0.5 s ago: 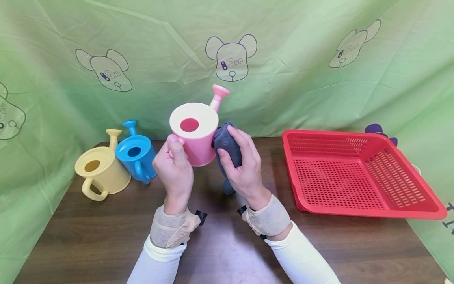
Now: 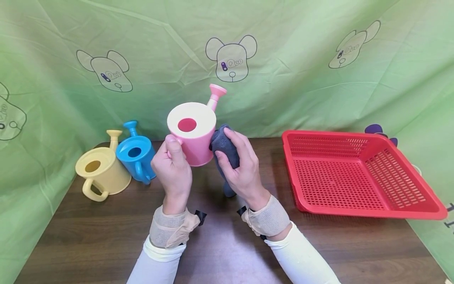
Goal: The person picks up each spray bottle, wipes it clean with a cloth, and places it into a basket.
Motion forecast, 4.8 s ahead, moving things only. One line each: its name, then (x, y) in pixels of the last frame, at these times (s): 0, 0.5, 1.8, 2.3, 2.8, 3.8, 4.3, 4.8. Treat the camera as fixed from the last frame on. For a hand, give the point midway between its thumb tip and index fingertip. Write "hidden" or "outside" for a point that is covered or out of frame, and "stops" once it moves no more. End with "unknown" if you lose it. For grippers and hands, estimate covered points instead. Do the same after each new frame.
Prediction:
dark gray cloth: (224, 148) (220, 149) (226, 147) (229, 147) (221, 148) (211, 155) (208, 157) (205, 159)
left hand: (182, 146) (177, 145) (179, 143) (190, 144) (193, 146) (191, 146) (189, 145) (186, 143)
right hand: (225, 141) (219, 145) (227, 141) (231, 142) (223, 146) (210, 155) (207, 158) (204, 160)

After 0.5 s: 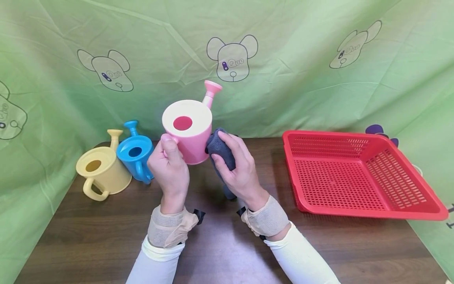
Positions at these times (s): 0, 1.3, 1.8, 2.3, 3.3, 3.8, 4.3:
pink watering can: (188, 131) (190, 132) (199, 135) (200, 135) (196, 133) (194, 132) (191, 130)
dark gray cloth: (221, 149) (227, 147) (229, 147) (222, 148) (212, 155) (209, 157) (206, 159)
left hand: (178, 144) (179, 143) (190, 144) (194, 146) (191, 145) (189, 145) (187, 143)
right hand: (220, 145) (227, 141) (231, 142) (223, 146) (210, 154) (207, 158) (205, 160)

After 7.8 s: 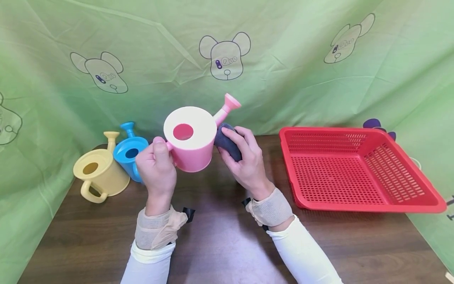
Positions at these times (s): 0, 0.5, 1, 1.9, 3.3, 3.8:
pink watering can: (190, 139) (193, 140) (196, 141) (193, 141) (172, 133) (170, 132)
dark gray cloth: (227, 141) (230, 139) (235, 137) (239, 134) (216, 149) (215, 149)
left hand: (169, 149) (172, 150) (174, 151) (169, 149) (152, 149) (148, 149)
right hand: (226, 139) (230, 136) (235, 132) (240, 128) (214, 148) (214, 149)

